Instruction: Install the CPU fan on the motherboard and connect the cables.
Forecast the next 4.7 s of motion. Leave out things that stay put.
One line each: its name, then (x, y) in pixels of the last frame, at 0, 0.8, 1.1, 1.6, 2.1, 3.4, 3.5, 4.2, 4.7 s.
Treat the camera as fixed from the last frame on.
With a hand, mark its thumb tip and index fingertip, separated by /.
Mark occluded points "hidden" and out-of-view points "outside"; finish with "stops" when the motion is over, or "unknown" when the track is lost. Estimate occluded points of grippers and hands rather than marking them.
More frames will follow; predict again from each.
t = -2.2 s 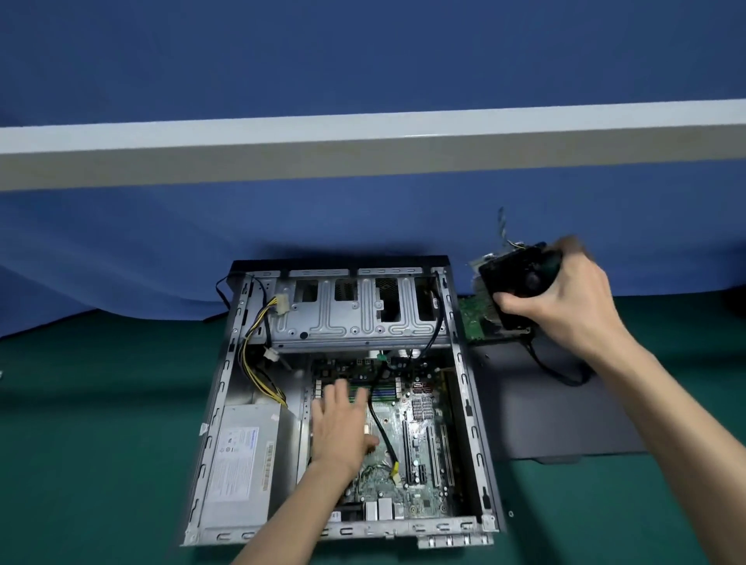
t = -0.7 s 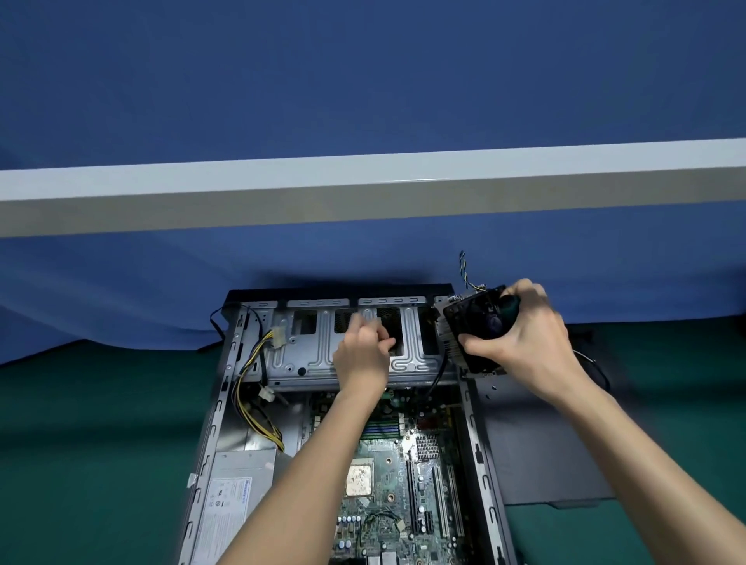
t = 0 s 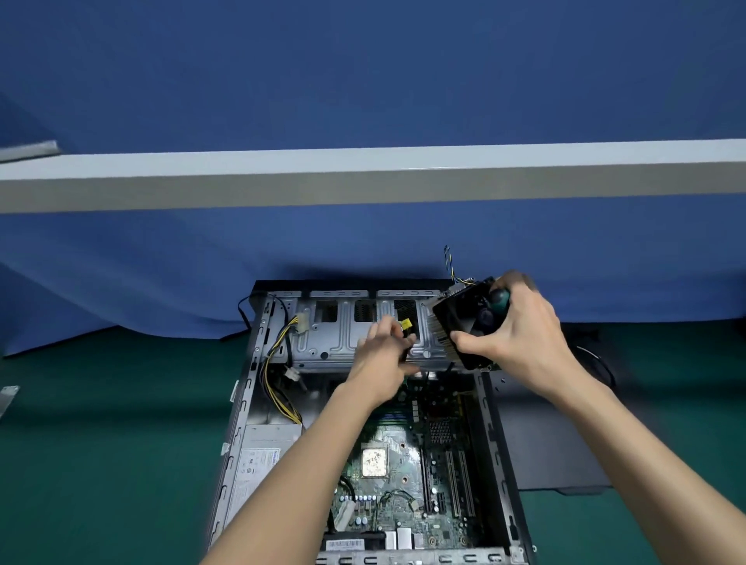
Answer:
black CPU fan with heatsink: (466, 323) (475, 326) (442, 344) (390, 423) (373, 455) (355, 467) (356, 466) (361, 466) (381, 460)
green and black screwdriver: (497, 303) (508, 306) (478, 321) (413, 394) (384, 420) (419, 428) (419, 428) (421, 429) (474, 369)
black SATA cable with yellow plug: (406, 346) (395, 349) (393, 356) stops
left hand: (417, 359)/(408, 337) (400, 357)/(399, 336) (403, 448)/(370, 451) (358, 494)/(363, 474) (352, 508)/(363, 520) (363, 509)/(341, 528) (362, 509)/(342, 528) (365, 504)/(345, 520) (392, 505)/(386, 409)
right hand: (452, 334)/(489, 298) (459, 338)/(499, 303) (435, 363)/(474, 321) (387, 450)/(412, 396) (371, 472)/(378, 412) (374, 461)/(360, 432) (373, 461)/(361, 431) (375, 468)/(360, 430) (451, 344)/(432, 360)

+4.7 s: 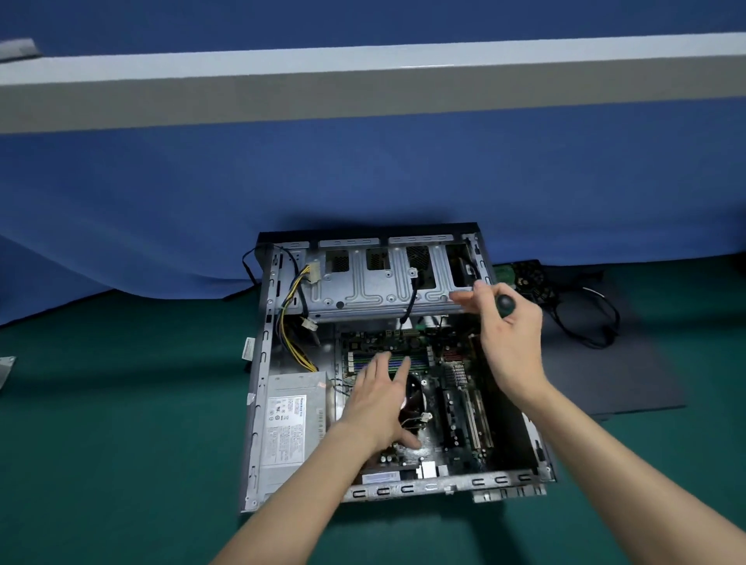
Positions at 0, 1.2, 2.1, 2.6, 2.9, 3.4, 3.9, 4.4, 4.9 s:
green and black screwdriver: (502, 304) (476, 355) (447, 363) hidden hidden hidden hidden hidden (463, 365)
left hand: (419, 442)/(405, 354) (425, 370)/(408, 374) (408, 385)/(427, 362) (415, 376)/(424, 374) (408, 381)/(433, 363) (411, 382)/(433, 371) (408, 388)/(435, 368) (413, 393)/(435, 371) (407, 389)/(433, 377)
right hand: (478, 281)/(458, 299) (457, 342)/(469, 365) (452, 362)/(452, 365) (440, 357)/(433, 352) (437, 342)/(454, 355) (437, 352)/(440, 360) (441, 365)/(446, 370) (443, 367)/(445, 368) (456, 360)/(463, 371)

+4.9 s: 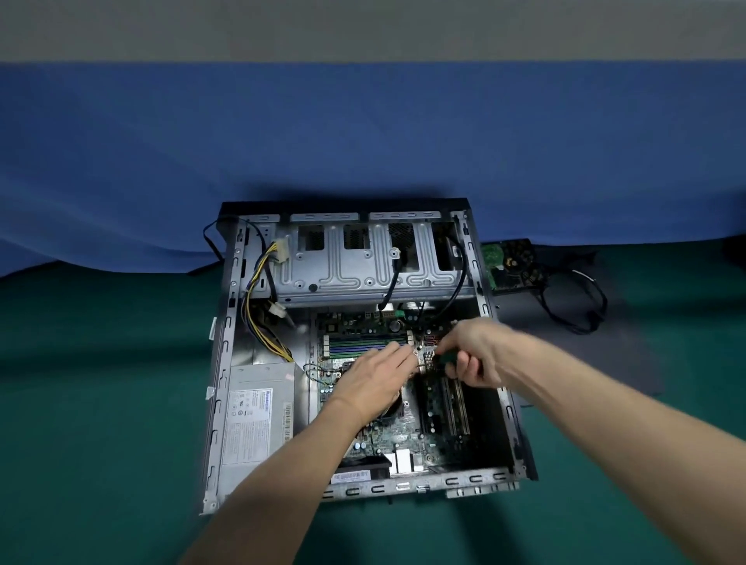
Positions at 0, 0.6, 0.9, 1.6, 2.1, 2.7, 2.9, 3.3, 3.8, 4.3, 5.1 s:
black CPU fan with heatsink: (388, 402) (391, 403) (388, 400) (388, 400) (390, 401) (389, 399) (388, 400) (389, 400) (386, 387) (374, 386) (374, 387)
green and black screwdriver: (444, 358) hidden hidden (436, 370) (450, 408) (449, 405) (443, 407) (432, 404) (430, 406) (425, 405) (422, 408)
left hand: (385, 377)/(412, 365) (389, 374)/(413, 359) (389, 381)/(414, 360) (414, 369)/(414, 347) (412, 418)/(401, 337) (413, 418)/(403, 338) (410, 417)/(400, 335) (409, 415)/(400, 338) (415, 419)/(413, 392) (416, 409)/(423, 401) (425, 408)/(423, 400)
right hand: (437, 352)/(444, 365) (403, 357)/(425, 366) (429, 369)/(437, 360) (444, 370)/(449, 371) (451, 413)/(467, 408) (440, 405)/(457, 402) (449, 407)/(441, 390) (440, 397)/(447, 388) (443, 410)/(450, 386) (439, 408)/(444, 385) (428, 402)/(436, 395)

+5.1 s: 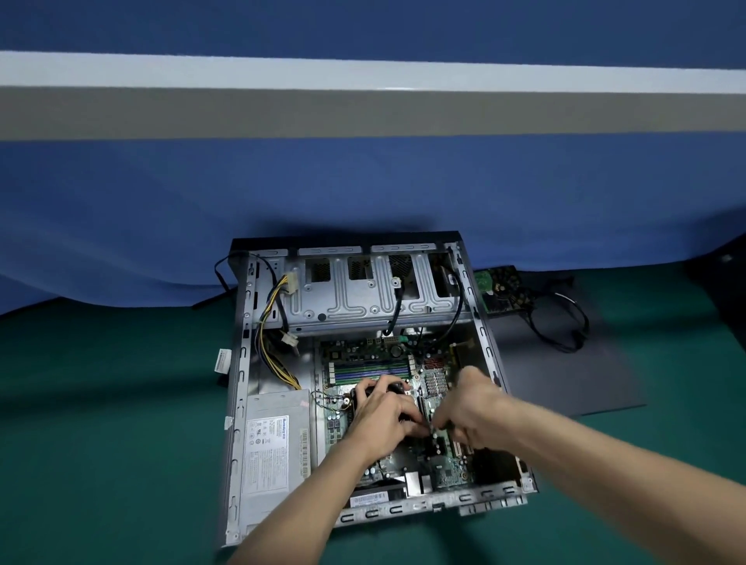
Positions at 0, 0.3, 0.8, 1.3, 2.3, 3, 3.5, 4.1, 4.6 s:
black CPU fan with heatsink: (382, 410) (381, 412) (383, 412) (384, 410) (383, 410) (384, 412) (384, 433) (366, 417) (370, 418)
green and black screwdriver: (431, 428) (433, 428) (436, 429) (439, 431) (436, 428) (451, 418) (411, 394) (373, 400) (345, 404)
left hand: (431, 428)/(429, 421) (418, 422)/(423, 417) (426, 428)/(429, 421) (430, 432)/(429, 421) (426, 428)/(427, 418) (436, 433)/(440, 405) (411, 361)/(412, 390) (330, 415)/(326, 392) (328, 413)/(326, 395)
right hand: (437, 421)/(444, 413) (429, 434)/(440, 404) (453, 432)/(442, 403) (450, 432)/(438, 405) (440, 420)/(439, 407) (458, 420)/(470, 415) (398, 401)/(410, 390) (356, 446)/(355, 367) (357, 442)/(354, 368)

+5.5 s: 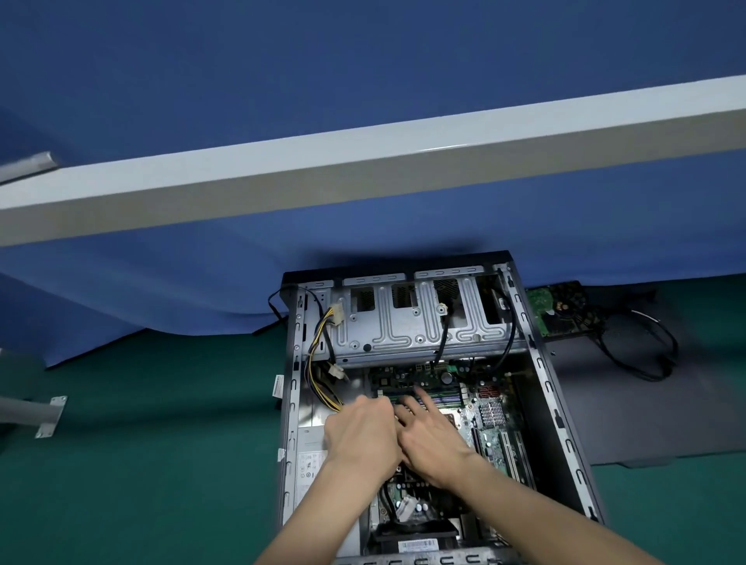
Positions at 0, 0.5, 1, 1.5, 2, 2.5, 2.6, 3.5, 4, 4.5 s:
left hand: (379, 434)/(380, 413) (384, 430)/(373, 433) (407, 397)/(391, 435) (426, 408)/(409, 429) (427, 431)/(422, 426) (386, 442)/(390, 444) (403, 428)/(381, 434) (373, 440)/(376, 450) (388, 449)/(389, 455) (396, 458)/(383, 465)
right hand: (390, 438)/(390, 421) (390, 446)/(399, 448) (394, 438)/(396, 430) (402, 441)/(386, 420) (397, 445)/(386, 417) (396, 444)/(390, 422) (392, 441)/(390, 424) (396, 444)/(393, 425) (403, 446)/(392, 424) (397, 445)/(390, 426)

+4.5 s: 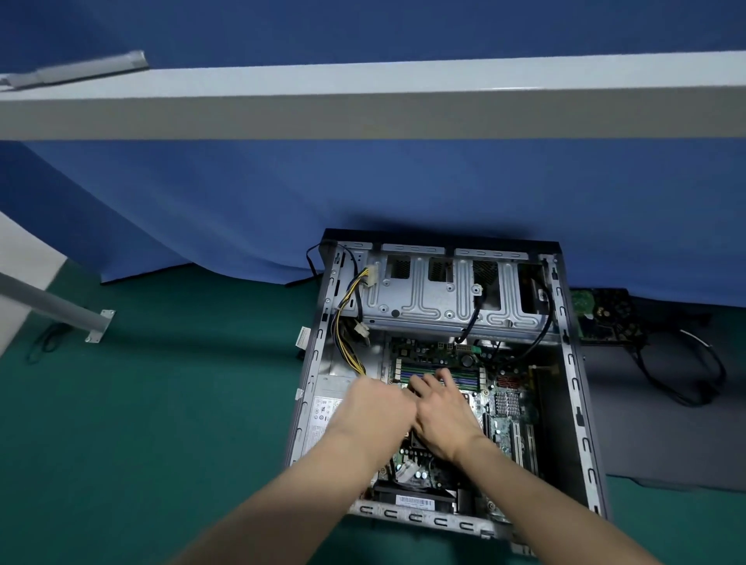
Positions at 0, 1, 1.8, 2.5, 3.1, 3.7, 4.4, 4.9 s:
black CPU fan with heatsink: hidden (421, 415) (423, 425) (446, 414) stops
green and black screwdriver: hidden (386, 398) (386, 437) (391, 431) hidden hidden hidden hidden
left hand: (407, 420)/(393, 423) (368, 389)/(380, 380) (380, 433)/(385, 417) (391, 407)/(387, 434) (420, 415)/(403, 429) (416, 425)/(392, 437) (388, 426)/(389, 419) (407, 421)/(396, 428)
right hand: (407, 412)/(403, 394) (386, 411)/(396, 368) (388, 450)/(397, 388) (394, 436)/(407, 432) (404, 439)/(413, 441) (398, 442)/(411, 433) (395, 433)/(409, 430) (396, 435)/(414, 434)

